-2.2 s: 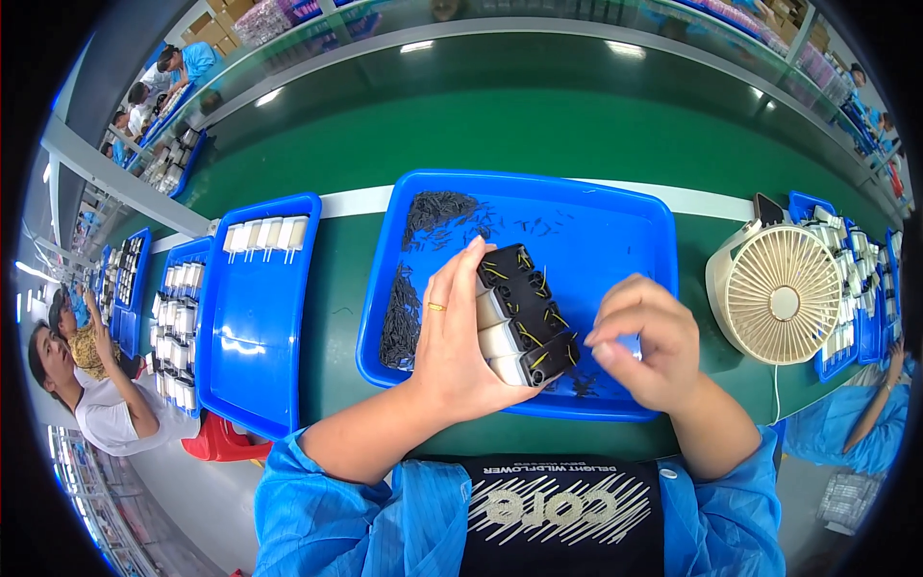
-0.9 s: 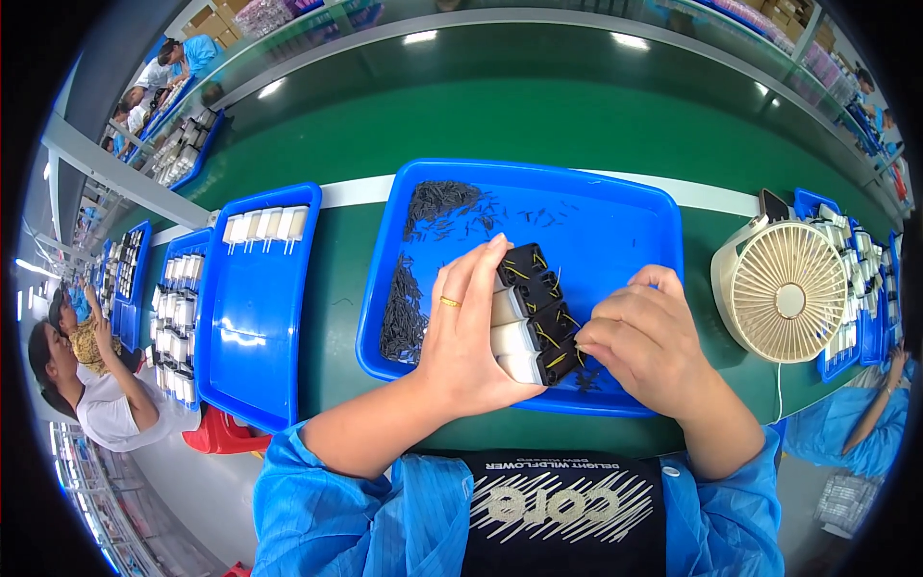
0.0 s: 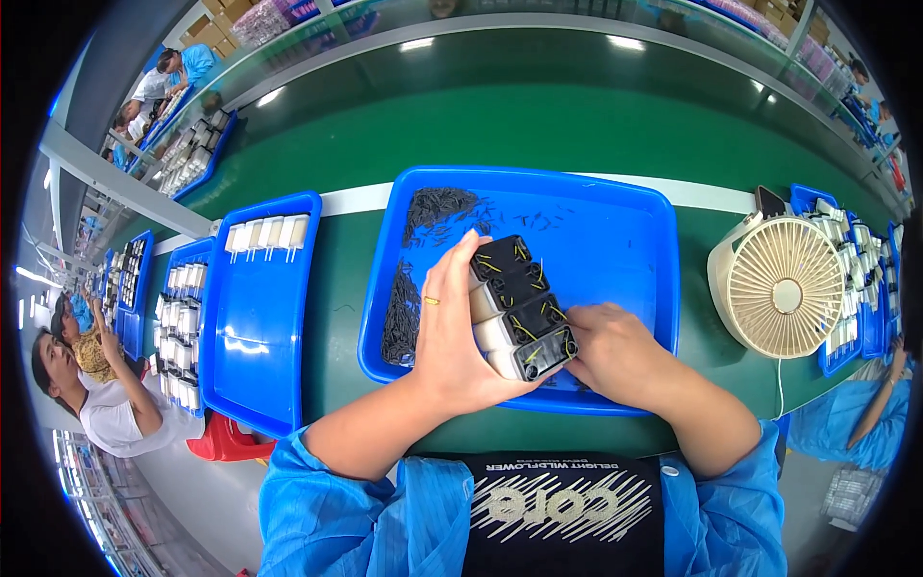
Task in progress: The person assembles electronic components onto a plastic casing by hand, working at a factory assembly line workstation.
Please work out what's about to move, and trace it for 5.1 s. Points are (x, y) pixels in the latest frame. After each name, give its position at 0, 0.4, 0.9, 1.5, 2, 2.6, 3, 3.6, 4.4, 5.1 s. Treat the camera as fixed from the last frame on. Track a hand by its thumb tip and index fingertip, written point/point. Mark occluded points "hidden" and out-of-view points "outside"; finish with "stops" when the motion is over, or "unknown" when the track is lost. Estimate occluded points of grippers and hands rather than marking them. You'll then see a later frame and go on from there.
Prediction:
stack of black-and-white capacitor modules with yellow wires: (515, 310) (514, 302) (526, 311) (526, 310) (497, 307) (512, 312) (528, 318) (532, 320) (531, 321) hidden
left hand: (546, 361)/(470, 231) (530, 341)/(467, 227) (531, 348)/(493, 236) (532, 343)/(494, 235) (475, 305)/(490, 240) (533, 344)/(486, 234) (545, 358)/(493, 235) (537, 358)/(505, 239) (540, 363)/(507, 240) unknown
right hand: (562, 359)/(565, 349) (587, 315)/(593, 306) (575, 345)/(571, 333) (576, 343)/(581, 334) (600, 304)/(604, 300) (594, 299)/(590, 286) (582, 345)/(583, 336) (578, 357)/(574, 346) (572, 361)/(569, 350) (567, 368)/(568, 360)

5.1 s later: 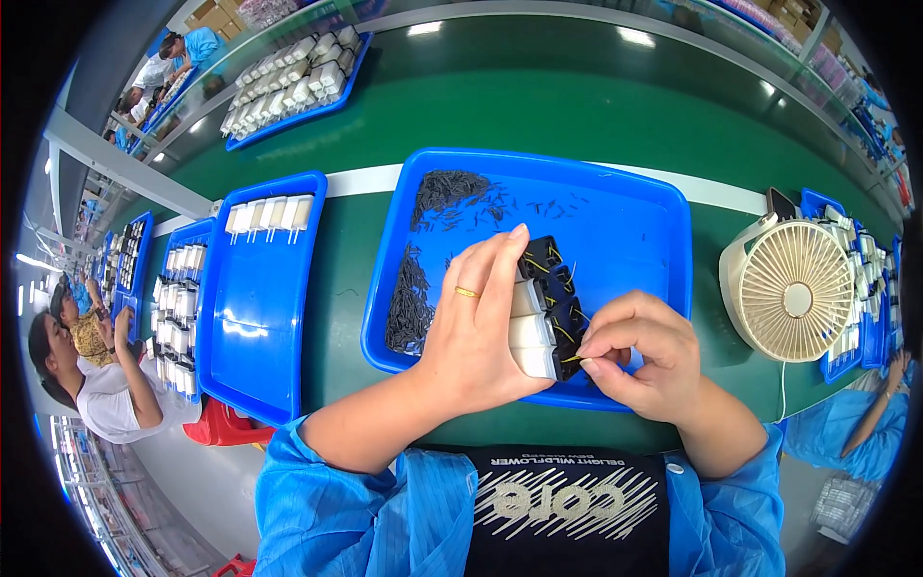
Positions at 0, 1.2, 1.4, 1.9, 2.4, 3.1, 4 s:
stack of black-and-white capacitor modules with yellow wires: hidden (551, 320) (544, 311) (541, 328) (521, 283) (295, 245) (312, 246)
right hand: (580, 362)/(582, 354) (588, 375)/(580, 354) (585, 376)/(571, 348) (583, 402)/(576, 363) (586, 369)/(600, 322) (563, 338)/(553, 300) (562, 336)/(557, 305)

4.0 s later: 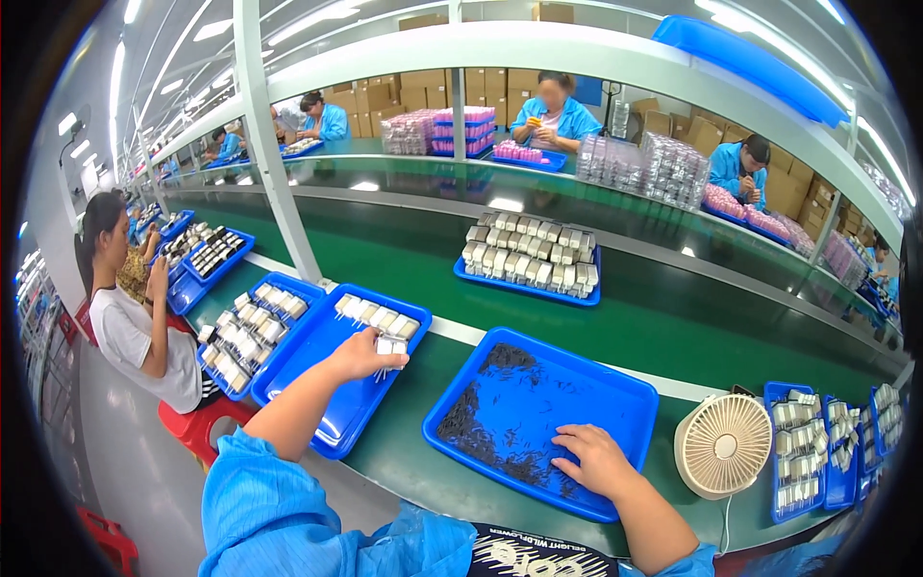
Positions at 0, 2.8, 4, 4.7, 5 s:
stack of black-and-white capacitor modules with yellow wires: (389, 349) (350, 333) (341, 327) stops
left hand: (406, 361)/(377, 337) (324, 317)/(306, 313) (247, 345)/(237, 328) (270, 313)/(251, 302) (273, 328)/(254, 309)

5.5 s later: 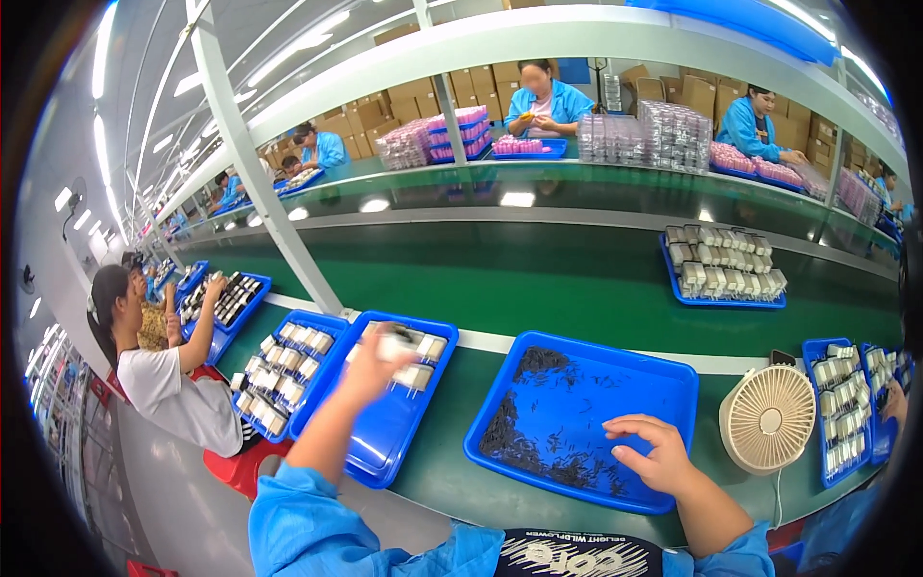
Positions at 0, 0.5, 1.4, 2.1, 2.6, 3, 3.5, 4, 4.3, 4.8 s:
white capacitor module with black cap: (399, 340) (653, 413) (613, 422) (608, 426) (622, 408) (620, 415) (624, 412) (628, 400) (642, 392) (660, 378)
cream-and-white capacitor module with black cap: (394, 351) (652, 425) (627, 436) (614, 443) (627, 421) (634, 418) (635, 421) (624, 410) (636, 401) (652, 385)
cream-and-white capacitor module with black cap: hidden hidden hidden (430, 346) (636, 433) (643, 420) (643, 425) (623, 417) (637, 410) (653, 394)
white capacitor module with black cap: hidden hidden hidden hidden hidden hidden hidden (294, 333) (421, 339) (625, 422)
left hand: (413, 357)/(388, 324) (641, 453)/(645, 387) (298, 356)/(288, 355) (444, 364)/(421, 327) (616, 443)/(625, 364) (547, 400)/(552, 360) (328, 343)/(310, 341) (305, 335)/(282, 321) (435, 357)/(418, 331) (615, 442)/(616, 410)
right hand: (611, 456)/(606, 435) (644, 418)/(646, 400) (619, 440)/(627, 408) (611, 451)/(612, 414) (645, 436)/(634, 391) (661, 412)/(637, 387) (653, 414)/(640, 389) (613, 438)/(626, 382) (619, 427)/(648, 367) (636, 400)/(664, 364)

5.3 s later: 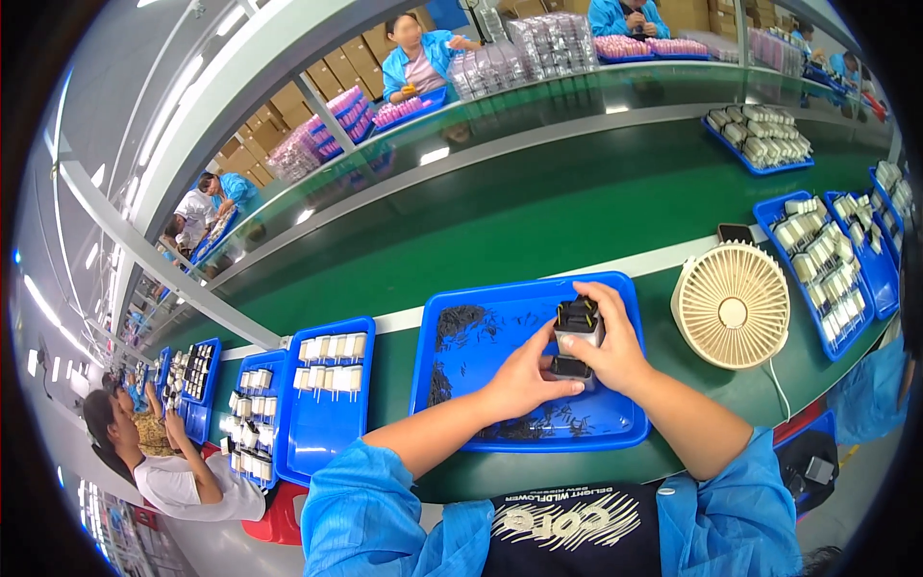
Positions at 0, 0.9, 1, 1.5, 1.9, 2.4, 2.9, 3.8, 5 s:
cream-and-white capacitor module with black cap: (578, 319) (566, 331) (566, 331) (569, 331) (567, 333) (568, 331) (567, 324) (544, 380) (552, 383)
cream-and-white capacitor module with black cap: (577, 333) (560, 348) stops
white capacitor module with black cap: (570, 369) (551, 362) (551, 363) (560, 364) (561, 362) (542, 415) stops
left hand: (579, 387)/(559, 314) (539, 386)/(537, 316) (536, 386)/(535, 321) (546, 389)/(553, 304) (551, 395)/(562, 306) (556, 341)/(551, 318) (554, 339)/(552, 308) (549, 400)/(538, 360) (551, 421)/(522, 347)
right hand: (566, 343)/(580, 287) (576, 376)/(565, 293) (591, 373)/(572, 299) (600, 357)/(577, 298) (596, 350)/(586, 309) (600, 346)/(601, 338) (592, 349)/(599, 339) (564, 392)/(557, 357) (561, 415)/(559, 336)

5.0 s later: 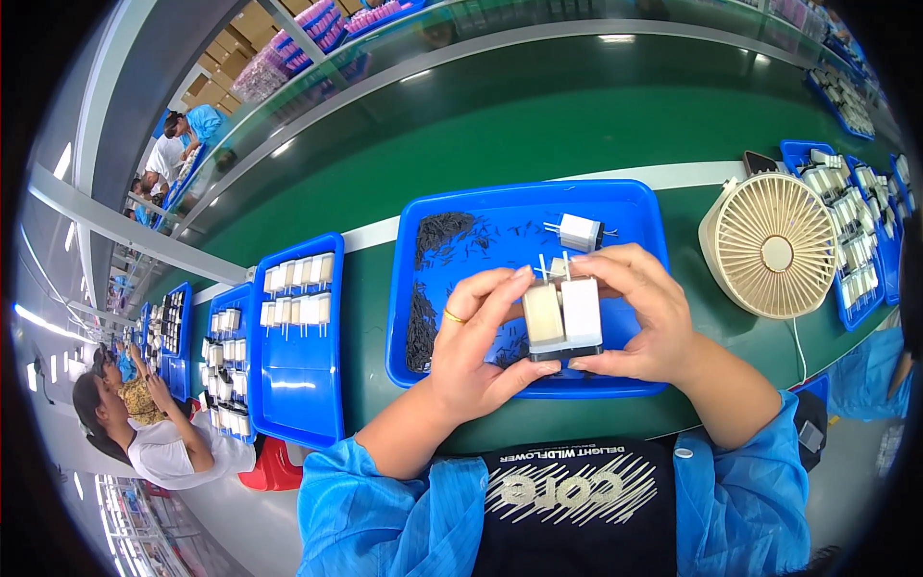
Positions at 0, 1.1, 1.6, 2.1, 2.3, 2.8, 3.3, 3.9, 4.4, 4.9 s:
cream-and-white capacitor module with black cap: (562, 319) (561, 296) (548, 303) (560, 314) (558, 318) (557, 324) (547, 301) (496, 257) (518, 276) (565, 307)
white capacitor module with black cap: (552, 364) (552, 364) (552, 364) (552, 364) (552, 364) (552, 364) (552, 364) (557, 343) (574, 313) (544, 327)
left hand: (558, 366)/(525, 269) (564, 347)/(528, 252) (543, 319)/(528, 259) (556, 369)/(534, 257) (553, 372)/(534, 265) (563, 376)/(532, 279) (550, 323)/(528, 254) (501, 278)/(474, 225) (519, 297)/(504, 238) (527, 300)/(565, 285)
right hand: (572, 359)/(576, 258) (581, 304)/(564, 267) (563, 348)/(563, 254) (559, 361)/(569, 266) (562, 367)/(569, 271) (561, 367)/(568, 281) (561, 336)/(562, 262) (563, 365)/(540, 320) (582, 321)/(555, 289) (554, 342)/(550, 288)

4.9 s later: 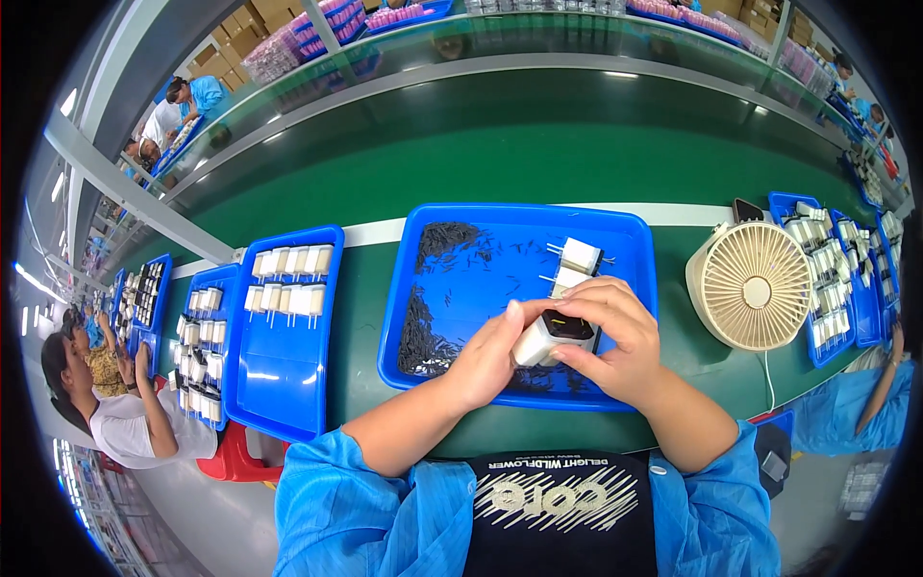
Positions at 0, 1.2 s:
left hand: (531, 313)/(565, 304) (550, 365)/(560, 312)

